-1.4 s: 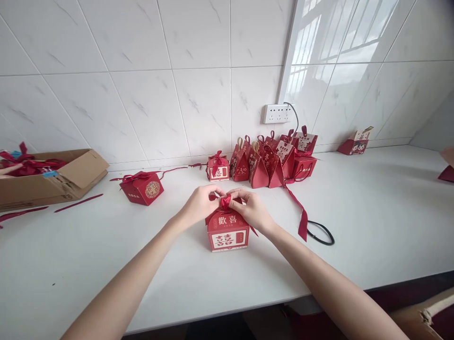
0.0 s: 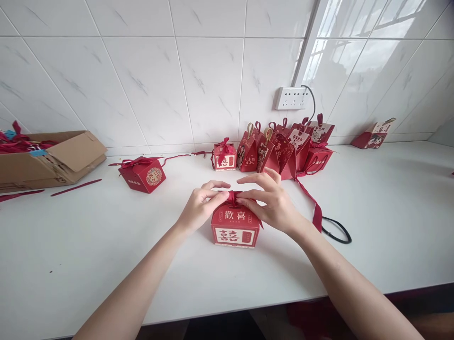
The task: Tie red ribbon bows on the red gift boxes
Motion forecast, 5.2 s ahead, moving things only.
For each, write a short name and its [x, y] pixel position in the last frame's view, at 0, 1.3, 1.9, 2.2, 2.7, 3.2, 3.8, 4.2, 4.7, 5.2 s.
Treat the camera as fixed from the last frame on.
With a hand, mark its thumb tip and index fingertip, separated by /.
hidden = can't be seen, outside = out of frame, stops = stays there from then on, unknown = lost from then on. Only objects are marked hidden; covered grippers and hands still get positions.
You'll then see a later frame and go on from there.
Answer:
left hand: [229, 191]/[233, 206] [225, 201]/[218, 211] [226, 194]/[223, 209] [226, 194]/[224, 208] [225, 198]/[220, 211] [224, 200]/[216, 210] stops
right hand: [242, 196]/[238, 201] [248, 210]/[255, 206] [245, 199]/[249, 200] [234, 204]/[229, 200] [246, 196]/[253, 198] [250, 203]/[253, 205] [249, 201]/[247, 196] [249, 202]/[246, 200] [247, 200]/[244, 202] [246, 204]/[242, 201]

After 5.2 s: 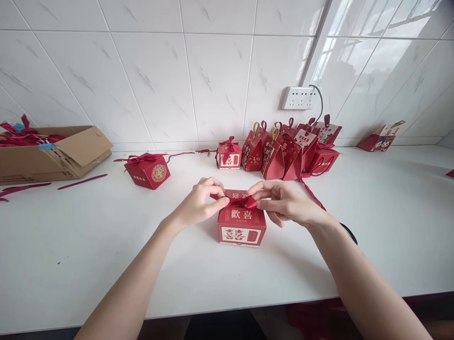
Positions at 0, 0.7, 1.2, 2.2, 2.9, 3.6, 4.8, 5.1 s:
left hand: [229, 199]/[220, 208] [228, 200]/[218, 209] [231, 197]/[221, 208] [231, 199]/[226, 207] [230, 200]/[226, 208] [230, 201]/[222, 210] [221, 211]/[210, 214] [221, 211]/[209, 214]
right hand: [253, 203]/[248, 200] [256, 208]/[253, 211] [247, 200]/[240, 201] [248, 195]/[253, 205] [243, 199]/[247, 202] [255, 211]/[257, 201] [272, 205]/[267, 211] [275, 205]/[269, 212]

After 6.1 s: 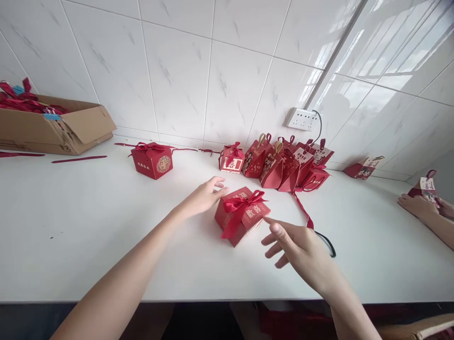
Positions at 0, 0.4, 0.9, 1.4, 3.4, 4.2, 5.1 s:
red gift box with ribbon bow: [240, 215] [242, 215] [226, 190] [229, 189] [231, 192] [236, 194] [240, 194]
left hand: [230, 186]/[227, 182] [243, 210]/[241, 196] [227, 191]/[216, 169] [231, 200]/[214, 162] [237, 192]/[220, 178] [226, 182]/[220, 189] [225, 184]/[222, 192]
right hand: [269, 218]/[259, 222] [251, 227]/[253, 180] [232, 204]/[247, 176] [244, 195]/[242, 201] [249, 198]/[247, 186] [255, 188]/[254, 196] [258, 184]/[256, 196]

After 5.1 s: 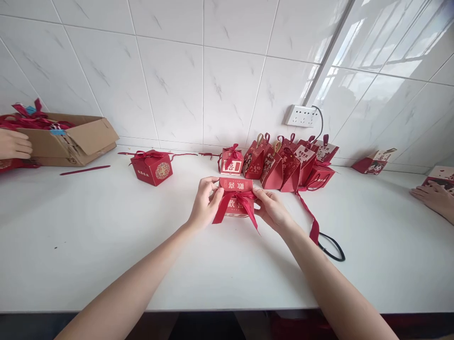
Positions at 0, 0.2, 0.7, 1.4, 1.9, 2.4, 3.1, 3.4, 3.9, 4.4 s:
left hand: [221, 189]/[217, 197] [227, 192]/[221, 197] [221, 188]/[217, 199] [226, 194]/[223, 205] [219, 188]/[219, 198] [233, 198]/[220, 177] [241, 204]/[226, 187] [242, 207]/[227, 187] [241, 205]/[225, 188] [239, 205]/[226, 185]
right hand: [253, 187]/[253, 199] [253, 186]/[253, 198] [254, 188]/[254, 199] [224, 222]/[235, 240] [228, 230]/[229, 244] [229, 233]/[228, 247] [256, 204]/[256, 193] [256, 191]/[259, 203] [255, 190]/[257, 202] [253, 196]/[260, 203]

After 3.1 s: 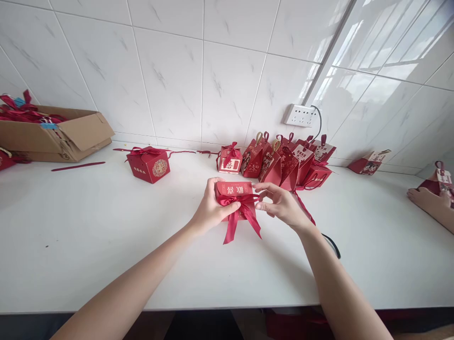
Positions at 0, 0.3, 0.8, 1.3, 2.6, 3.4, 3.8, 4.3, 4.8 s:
red gift box with ribbon bow: [235, 200] [237, 202] [236, 202] [236, 202] [235, 212] [237, 216] [233, 205] stops
left hand: [240, 202]/[226, 185] [241, 206]/[227, 185] [241, 203]/[225, 186] [238, 203]/[225, 183] [225, 185]/[221, 191] [228, 193]/[225, 193] [225, 185]/[220, 186] [222, 188]/[221, 186] [218, 189]/[220, 186]
right hand: [255, 203]/[255, 191] [256, 190]/[258, 201] [255, 189]/[256, 201] [252, 195]/[259, 202] [256, 198]/[265, 207] [254, 191]/[260, 203] [257, 192]/[267, 205] [250, 193]/[259, 205] [249, 195]/[248, 199]

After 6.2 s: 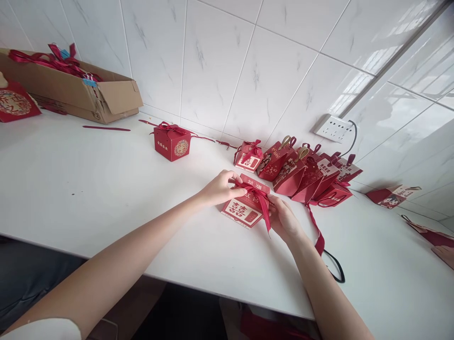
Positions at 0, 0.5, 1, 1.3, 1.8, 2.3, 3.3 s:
red gift box with ribbon bow: [246, 201] [245, 201] [245, 201] [245, 201] [250, 199] [255, 195] [253, 196]
left hand: [247, 191]/[242, 185] [249, 195]/[251, 180] [241, 199]/[254, 183] [242, 201]/[254, 181] [244, 209]/[247, 176] [243, 215]/[249, 173] [243, 221]/[252, 174]
right hand: [267, 194]/[270, 203] [267, 194]/[271, 205] [267, 195]/[272, 206] [267, 194]/[271, 205] [278, 188]/[271, 198] [276, 190]/[272, 195] [256, 222]/[267, 177]

